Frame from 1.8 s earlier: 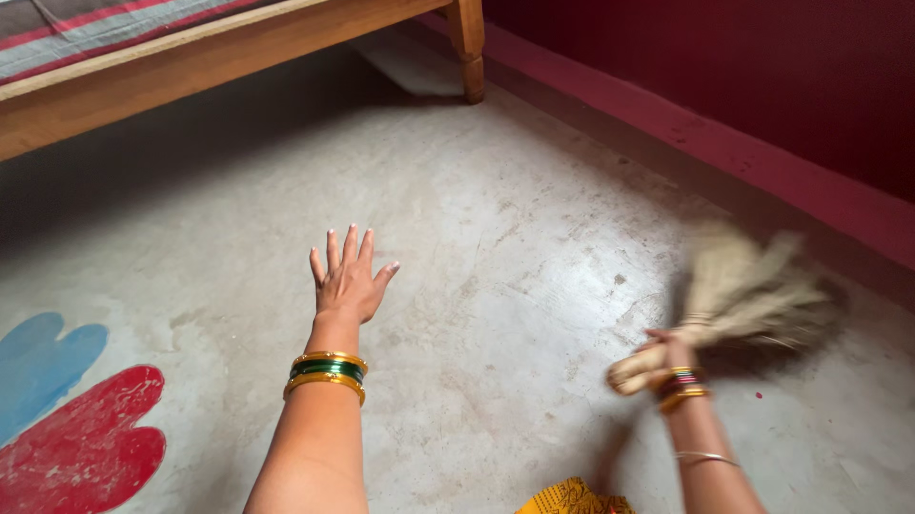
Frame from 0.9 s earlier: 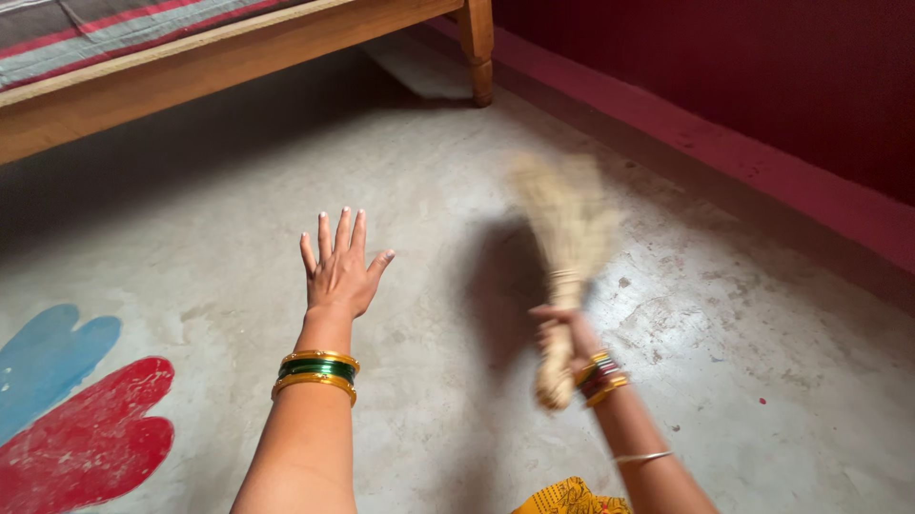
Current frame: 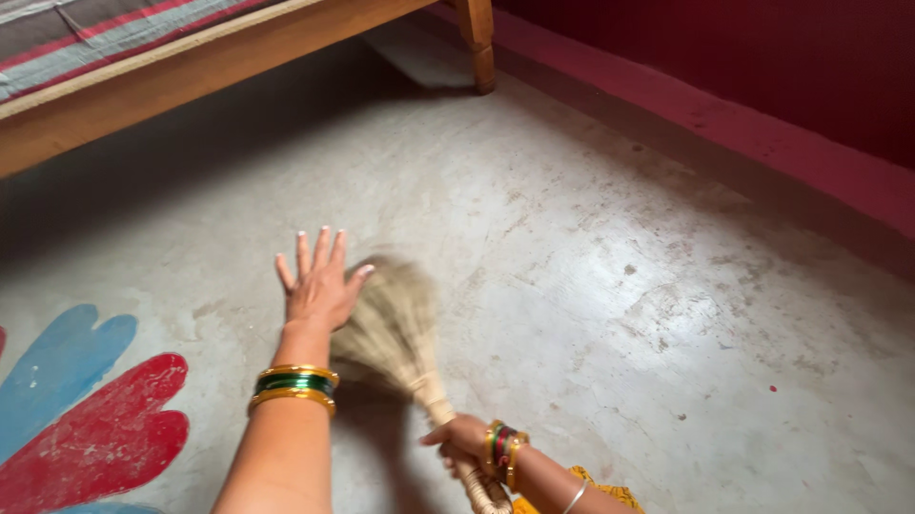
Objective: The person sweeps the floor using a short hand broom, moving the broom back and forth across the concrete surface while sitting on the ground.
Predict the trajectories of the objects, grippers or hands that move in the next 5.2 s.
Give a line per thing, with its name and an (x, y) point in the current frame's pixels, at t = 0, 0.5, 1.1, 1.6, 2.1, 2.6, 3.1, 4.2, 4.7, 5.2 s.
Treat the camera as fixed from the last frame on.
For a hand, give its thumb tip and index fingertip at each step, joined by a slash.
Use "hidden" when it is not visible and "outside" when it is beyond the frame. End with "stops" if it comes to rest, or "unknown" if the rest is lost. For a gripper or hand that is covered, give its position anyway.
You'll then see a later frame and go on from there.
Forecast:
short straw hand broom: (405, 360) (553, 237) (579, 301) (376, 358) (540, 166) (508, 212) (543, 284) (679, 318) (320, 323) (444, 269)
left hand: (371, 268)/(342, 230) (401, 250)/(374, 211) (409, 263)/(382, 230) (379, 258)/(338, 216) (581, 216)/(596, 229) (528, 278)/(516, 277) (541, 357)/(537, 362) (667, 376)/(653, 344) (355, 349)/(357, 351) (483, 334)/(458, 317)
right hand: (425, 441)/(439, 436) (522, 297)/(526, 305) (529, 365)/(541, 383) (406, 441)/(419, 428) (573, 241)/(573, 261) (702, 218)/(730, 176) (571, 230)/(580, 192) (650, 214)/(673, 172) (626, 246)/(647, 215) (619, 220)/(635, 180)

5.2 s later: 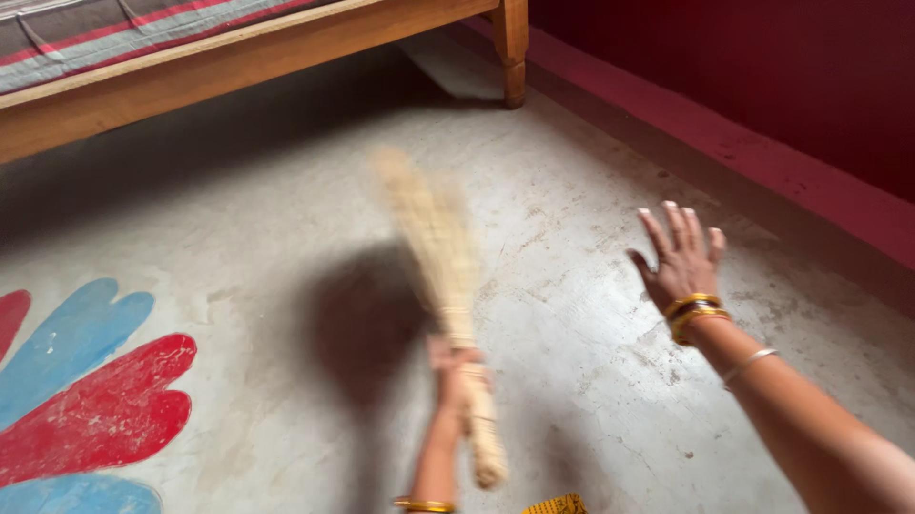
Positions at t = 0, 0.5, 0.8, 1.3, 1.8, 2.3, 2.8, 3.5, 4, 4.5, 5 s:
short straw hand broom: (446, 286) (542, 302) (315, 337) (489, 276) (560, 317) (247, 343) (658, 322) (317, 334) (584, 291) (532, 304) (268, 332)
left hand: (478, 357)/(456, 335) (544, 358)/(539, 351) (365, 363)/(359, 368) (523, 358)/(476, 338) (567, 371)/(559, 368) (351, 368)/(317, 373) (653, 416)/(621, 371) (382, 359)/(365, 358) (598, 385)/(564, 348) (533, 349)/(538, 355) (366, 365)/(321, 364)
right hand: (631, 254)/(651, 214) (702, 309)/(725, 275) (626, 296)/(644, 264) (629, 275)/(649, 241) (695, 297)/(715, 264) (611, 284)/(624, 247) (686, 269)/(721, 235) (646, 288)/(665, 250) (681, 259)/(720, 224) (698, 296)/(726, 261) (644, 278)/(668, 246)

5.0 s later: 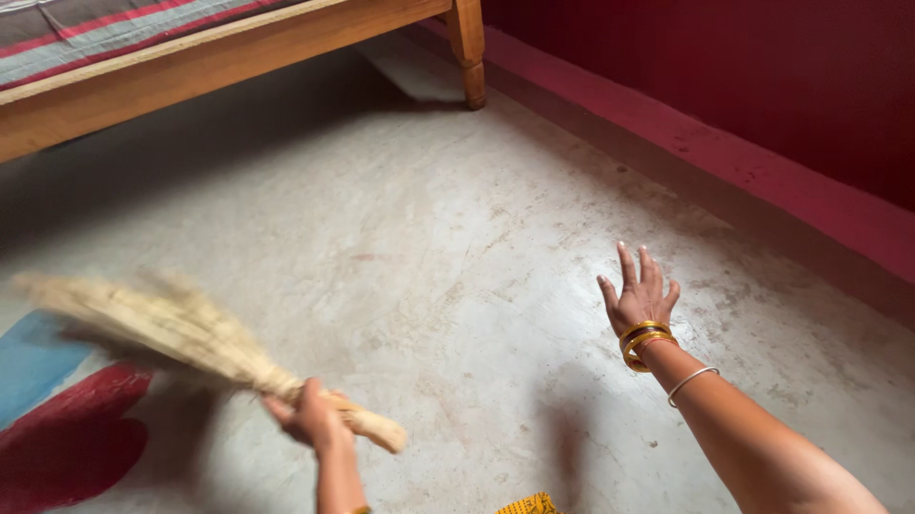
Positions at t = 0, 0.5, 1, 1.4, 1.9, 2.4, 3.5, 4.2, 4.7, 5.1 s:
short straw hand broom: (214, 353) (624, 331) (388, 301) (356, 155) (602, 278) (364, 343) (595, 354) (273, 319) (631, 331) (358, 350)
left hand: (322, 381)/(275, 382) (607, 419)/(595, 377) (434, 343)/(414, 336) (407, 246)/(381, 219) (309, 341)/(278, 295) (264, 322)/(229, 274) (223, 343)/(189, 295) (197, 334)/(166, 294) (198, 340)/(172, 298) (192, 335)/(165, 289)
right hand: (601, 278)/(623, 245) (633, 277)/(655, 239) (595, 293)/(619, 263) (396, 267)/(401, 258) (567, 296)/(583, 308) (353, 449)/(380, 435) (555, 408)/(570, 412) (290, 411)/(304, 409) (547, 338)/(549, 356) (349, 444)/(370, 436)

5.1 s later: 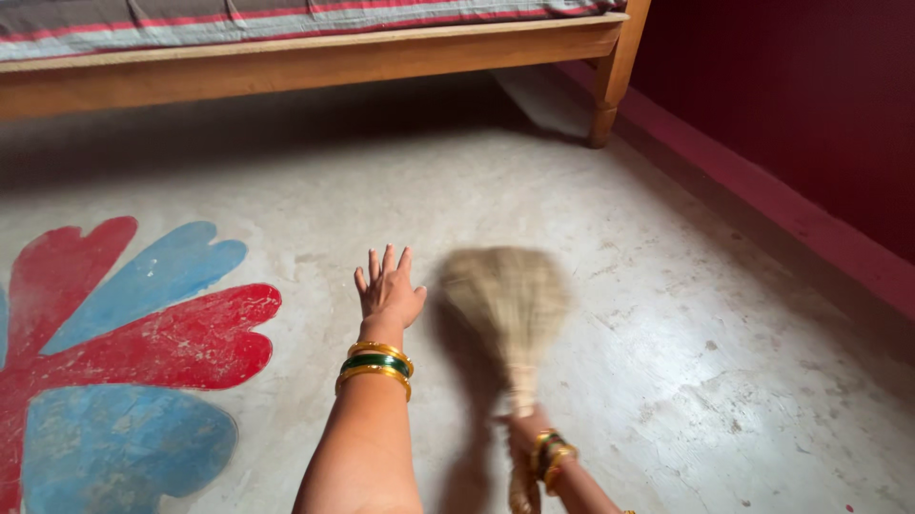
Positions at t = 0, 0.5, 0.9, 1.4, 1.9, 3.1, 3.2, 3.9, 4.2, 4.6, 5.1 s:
short straw hand broom: (515, 340) (476, 301) (791, 362) (529, 339) (485, 301) (333, 351) (429, 340) (730, 364) (487, 339) (407, 354) (791, 357)
left hand: (422, 291)/(405, 248) (426, 278)/(408, 238) (409, 304)/(397, 261) (438, 288)/(417, 257) (448, 282)/(431, 240) (421, 291)/(403, 249) (421, 288)/(403, 246) (415, 304)/(390, 264) (420, 295)/(397, 254) (416, 291)/(388, 252) unknown
right hand: (500, 421)/(513, 419) (482, 385)/(489, 383) (707, 370)/(718, 377) (519, 440)/(532, 427) (487, 388)/(486, 386) (415, 450)/(424, 449) (443, 404)/(446, 414) (656, 383)/(665, 400) (485, 425)/(487, 413) (440, 428)/(442, 425) (703, 351)/(701, 356)

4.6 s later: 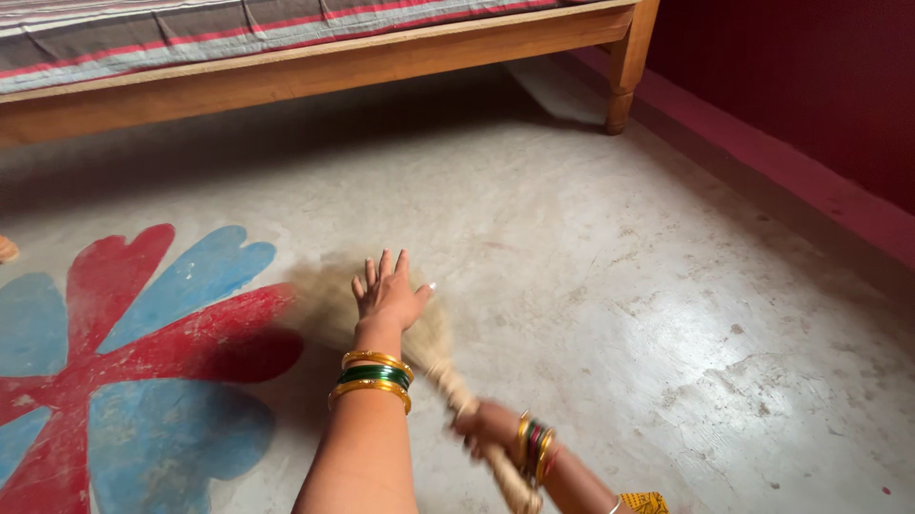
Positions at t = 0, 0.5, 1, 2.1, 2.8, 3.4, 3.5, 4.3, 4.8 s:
short straw hand broom: (422, 350) (824, 353) (538, 331) (763, 352) (389, 359) (804, 373) (783, 378) (443, 329) (797, 359)
right hand: (455, 423)/(458, 420) (729, 346)/(726, 352) (523, 406)/(525, 401) (676, 376)/(689, 389) (457, 446)/(444, 423) (701, 369)/(715, 382) (684, 382)/(700, 391) (470, 422)/(467, 406) (693, 360)/(695, 386)

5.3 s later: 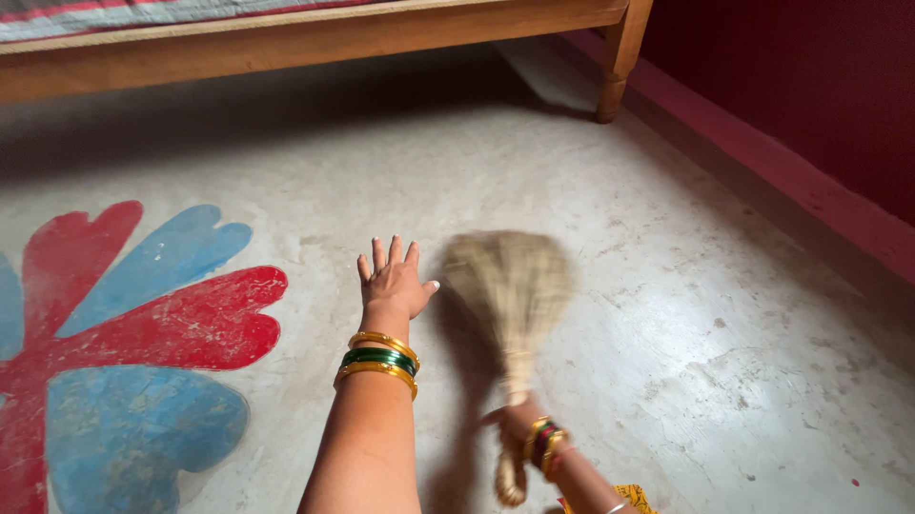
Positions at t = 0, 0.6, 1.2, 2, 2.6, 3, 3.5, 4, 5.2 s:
short straw hand broom: (512, 326) (580, 267) (677, 334) (585, 265) (670, 339) (452, 349) (670, 303) (709, 345) (771, 344)
right hand: (490, 419)/(504, 408) (553, 320)/(555, 331) (595, 388)/(610, 396) (552, 324)/(559, 330) (605, 413)/(636, 411) (468, 445)/(478, 413) (609, 355)/(601, 357) (631, 383)/(652, 399) (672, 364)/(674, 382)

